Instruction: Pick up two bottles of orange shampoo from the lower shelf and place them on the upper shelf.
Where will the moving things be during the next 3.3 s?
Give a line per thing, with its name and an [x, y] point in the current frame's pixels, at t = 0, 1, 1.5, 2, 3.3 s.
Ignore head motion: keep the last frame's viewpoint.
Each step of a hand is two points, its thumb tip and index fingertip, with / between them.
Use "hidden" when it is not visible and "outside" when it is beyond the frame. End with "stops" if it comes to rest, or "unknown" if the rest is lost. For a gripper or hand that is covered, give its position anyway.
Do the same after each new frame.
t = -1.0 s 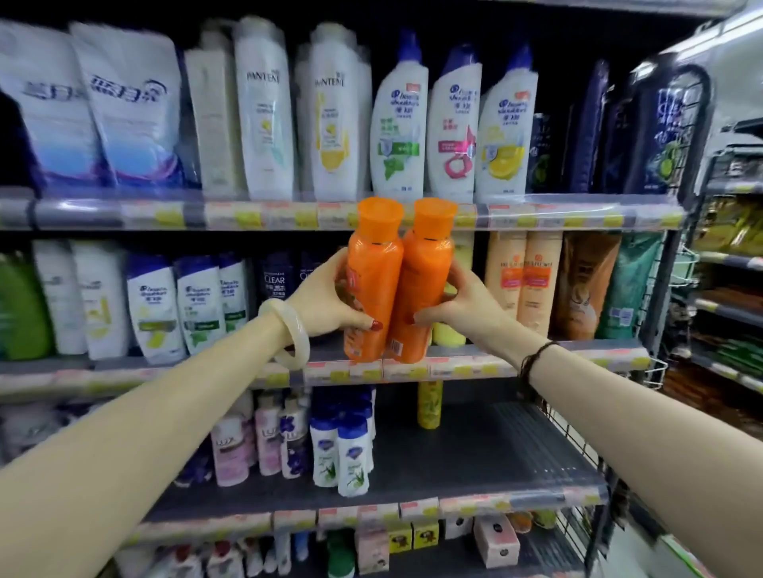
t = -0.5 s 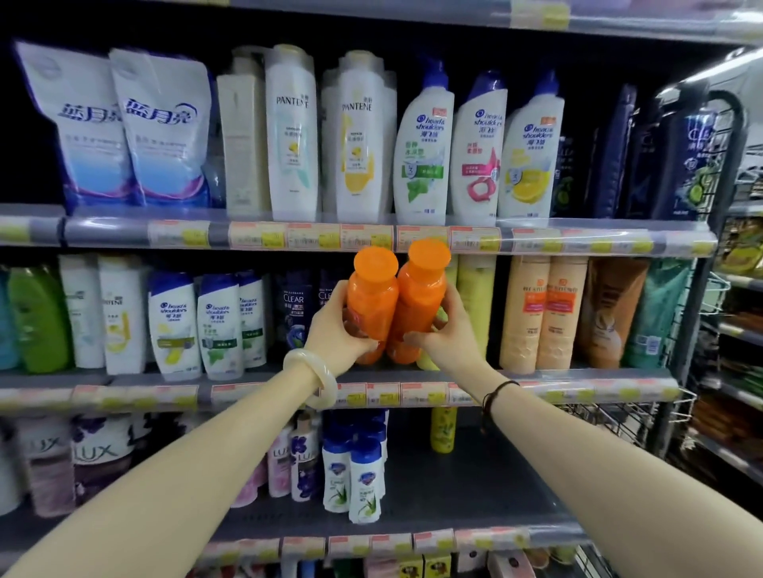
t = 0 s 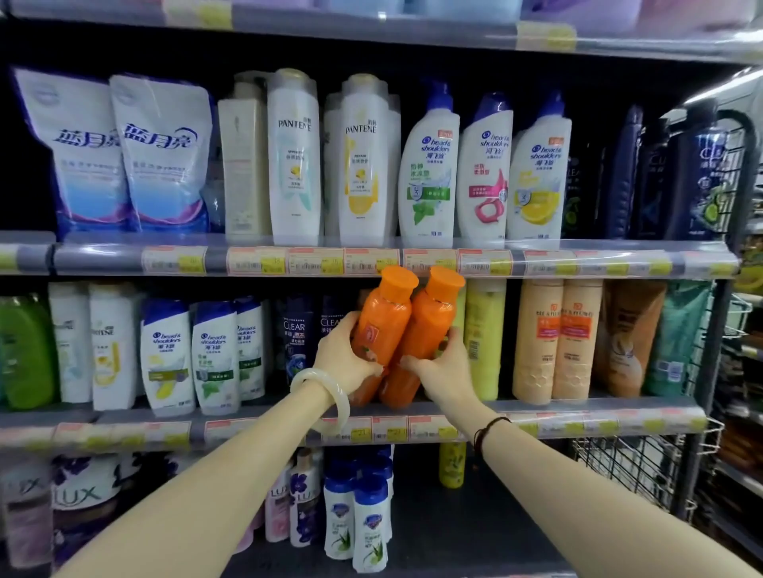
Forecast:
orange shampoo bottle: [380, 333] [371, 334] [365, 337] [342, 336] [342, 341]
orange shampoo bottle: [423, 334] [416, 337] [414, 343] [396, 343] [381, 340]
left hand: [386, 368]/[373, 317] [374, 370]/[366, 324] [358, 372]/[356, 322] [347, 363]/[333, 317] [354, 352]/[332, 320]
right hand: [398, 357]/[426, 327] [394, 349]/[421, 327] [391, 347]/[416, 340] [374, 336]/[402, 339] [374, 338]/[390, 323]

